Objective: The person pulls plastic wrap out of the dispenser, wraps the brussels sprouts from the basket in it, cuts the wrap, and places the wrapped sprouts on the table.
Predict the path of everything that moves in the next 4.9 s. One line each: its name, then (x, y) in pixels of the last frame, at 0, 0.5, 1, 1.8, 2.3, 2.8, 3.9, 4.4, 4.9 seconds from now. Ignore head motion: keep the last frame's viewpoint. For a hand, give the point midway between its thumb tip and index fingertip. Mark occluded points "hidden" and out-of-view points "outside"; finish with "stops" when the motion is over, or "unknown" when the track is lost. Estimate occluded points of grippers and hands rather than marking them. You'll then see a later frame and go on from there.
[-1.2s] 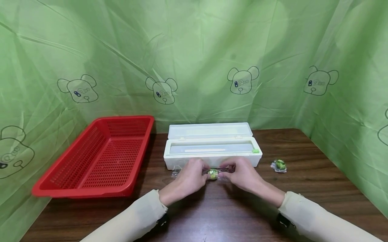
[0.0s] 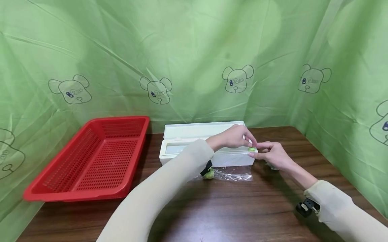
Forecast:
green sliding cutter tab: (252, 149) (254, 149) (254, 150) (254, 150) (253, 150) (250, 150) (237, 150) (231, 151) (222, 151)
left hand: (254, 146) (256, 150) (257, 149) (256, 151) (254, 151) (252, 152) (238, 151) (231, 152) (222, 152)

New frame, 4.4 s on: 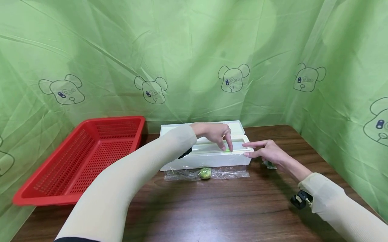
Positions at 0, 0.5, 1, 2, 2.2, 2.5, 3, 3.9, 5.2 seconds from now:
green sliding cutter tab: (227, 151) (218, 151) (209, 151) (190, 153) (185, 153) (179, 153) (168, 154) (159, 155) (158, 156)
left hand: (228, 151) (218, 152) (210, 153) (189, 154) (184, 155) (178, 155) (167, 156) (158, 156) (165, 156)

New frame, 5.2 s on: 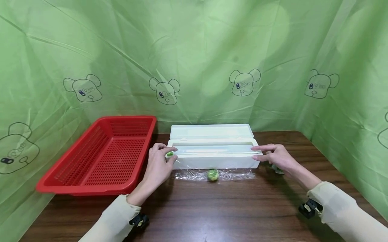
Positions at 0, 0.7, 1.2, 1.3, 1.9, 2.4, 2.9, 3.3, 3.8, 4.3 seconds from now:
left hand: (175, 154) (174, 157) (174, 158) (174, 158) (174, 163) (173, 165) (173, 169) (174, 172) (177, 174) (178, 177)
right hand: (253, 153) (253, 155) (254, 156) (255, 156) (258, 162) (258, 165) (256, 170) (256, 173) (252, 175) (251, 178)

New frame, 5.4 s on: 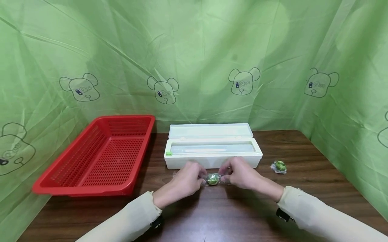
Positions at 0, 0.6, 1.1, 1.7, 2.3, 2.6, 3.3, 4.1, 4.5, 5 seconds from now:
brussels sprout in clear plastic wrap: (213, 179) (213, 179) (214, 179) (215, 186) (215, 192) stops
left hand: (205, 181) (206, 183) (209, 182) (216, 190) (216, 195) (216, 195) (216, 195) (214, 196) (215, 196) (212, 194)
right hand: (220, 180) (219, 183) (219, 184) (221, 196) (221, 205) (230, 207) (224, 207) (215, 188) (214, 189) (211, 189)

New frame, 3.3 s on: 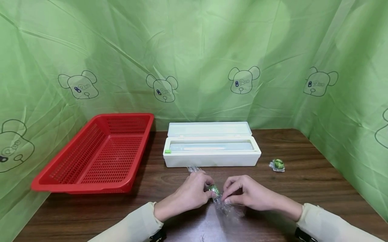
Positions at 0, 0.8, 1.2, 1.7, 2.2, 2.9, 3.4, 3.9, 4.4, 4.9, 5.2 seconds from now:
right hand: (222, 204) (213, 186) (212, 187) (210, 187) (206, 182) (207, 179) (211, 179) (209, 180) (213, 188) (211, 193) (211, 195)

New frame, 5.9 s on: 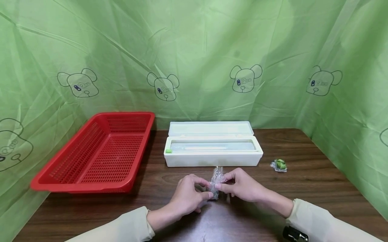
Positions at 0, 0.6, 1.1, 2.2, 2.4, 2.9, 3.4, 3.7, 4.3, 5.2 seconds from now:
left hand: (212, 194) (215, 186) (214, 189) (215, 191) (215, 192) (219, 193) (217, 194) (220, 196) (218, 192) (216, 189)
right hand: (215, 190) (217, 184) (214, 185) (218, 181) (219, 179) (220, 187) (220, 191) (222, 194) (222, 194) (220, 191)

